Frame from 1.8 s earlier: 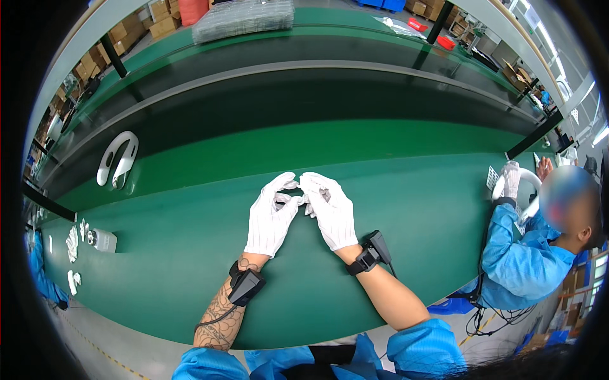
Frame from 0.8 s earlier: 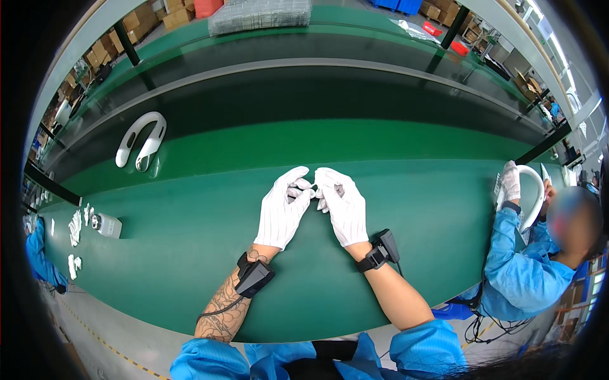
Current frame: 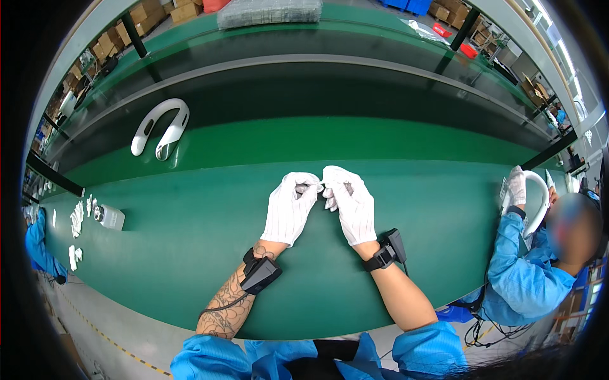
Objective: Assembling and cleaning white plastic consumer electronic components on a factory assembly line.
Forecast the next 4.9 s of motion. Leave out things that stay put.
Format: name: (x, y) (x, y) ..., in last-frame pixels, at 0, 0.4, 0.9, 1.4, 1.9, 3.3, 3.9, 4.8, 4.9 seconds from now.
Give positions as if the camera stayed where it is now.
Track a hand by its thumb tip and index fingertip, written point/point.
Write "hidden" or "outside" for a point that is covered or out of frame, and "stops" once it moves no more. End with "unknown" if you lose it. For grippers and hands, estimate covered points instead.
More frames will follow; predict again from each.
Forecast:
small white wiping cloth: (325, 184) (322, 182) (328, 183) (329, 179) (342, 176) (324, 211) hidden hidden hidden
left hand: (313, 188)/(310, 181) (312, 187)/(309, 181) (318, 191)/(316, 179) (312, 189)/(311, 182) (317, 189)/(315, 183) (299, 198)/(307, 179) stops
right hand: (332, 183)/(328, 172) (333, 182)/(330, 170) (337, 180)/(333, 170) (351, 179)/(345, 167) (368, 177)/(356, 166) (336, 188)/(314, 187) (298, 207)/(293, 205) stops

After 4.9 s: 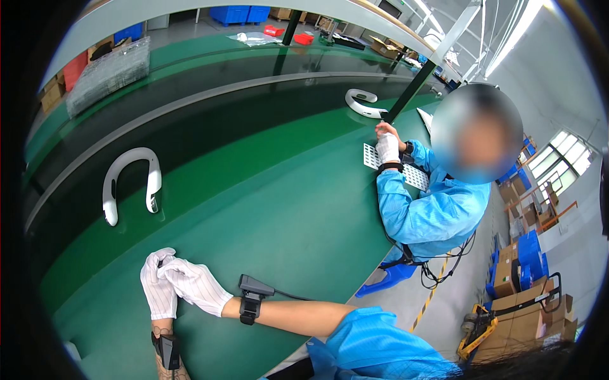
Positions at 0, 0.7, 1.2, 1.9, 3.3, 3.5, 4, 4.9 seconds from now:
small white wiping cloth: hidden hidden (186, 284) (209, 256) (209, 262) (193, 276) (206, 268) (203, 272)
right hand: (168, 273)/(162, 274) (167, 275)/(161, 275) (177, 250)/(169, 260) (219, 213)/(185, 226) (220, 212)/(167, 218) (213, 219)/(164, 227) (216, 217)/(166, 222) (206, 219)/(168, 225)

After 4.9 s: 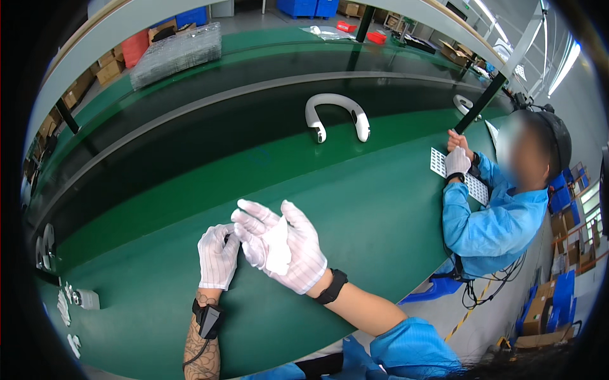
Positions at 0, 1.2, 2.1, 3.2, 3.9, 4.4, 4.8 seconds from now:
small white wiping cloth: (277, 248) (293, 232) (291, 225) (293, 228) (307, 222) (296, 227) (314, 219)
right hand: (291, 197)/(250, 196) (307, 190)/(280, 187) (310, 182)/(279, 181) (310, 187)/(273, 185) (330, 182)/(300, 175) (324, 183)/(291, 178) (332, 180)/(298, 175)

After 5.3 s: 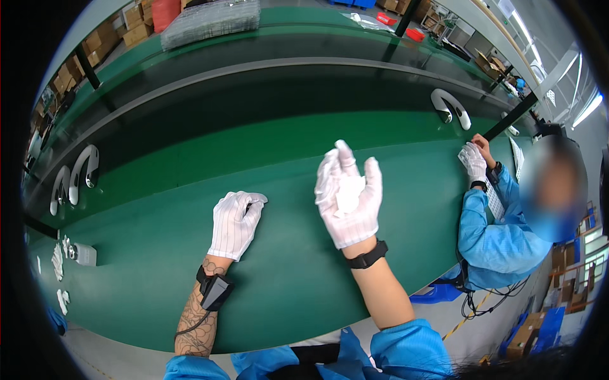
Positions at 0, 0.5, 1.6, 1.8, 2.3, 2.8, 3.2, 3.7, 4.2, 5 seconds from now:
small white wiping cloth: (349, 194) (347, 185) (374, 170) (364, 175) (349, 182) (355, 184) (349, 184) (345, 184) (339, 188) (384, 149)
right hand: (366, 158)/(339, 148) (374, 156)/(352, 145) (389, 151)/(368, 133) (385, 151)/(363, 135) (374, 154)/(353, 142) (376, 153)/(350, 140) (377, 154)/(342, 139) (379, 151)/(344, 138) (365, 160)/(339, 146) (406, 133)/(379, 114)

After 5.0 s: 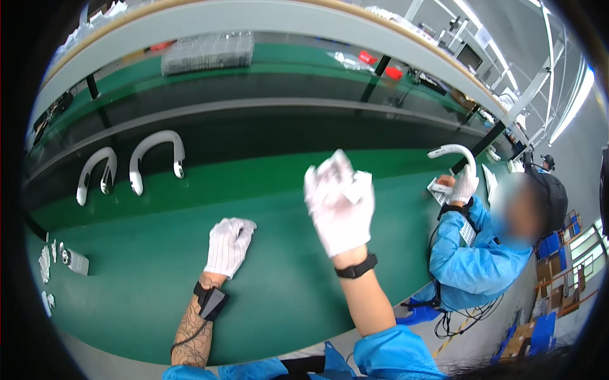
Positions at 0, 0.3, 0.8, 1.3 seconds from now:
small white wiping cloth: (350, 188) (355, 229) (363, 206) (340, 231)
right hand: (368, 175)/(346, 162) (346, 206)/(331, 196) (348, 190)/(326, 181) (349, 199)/(327, 191)

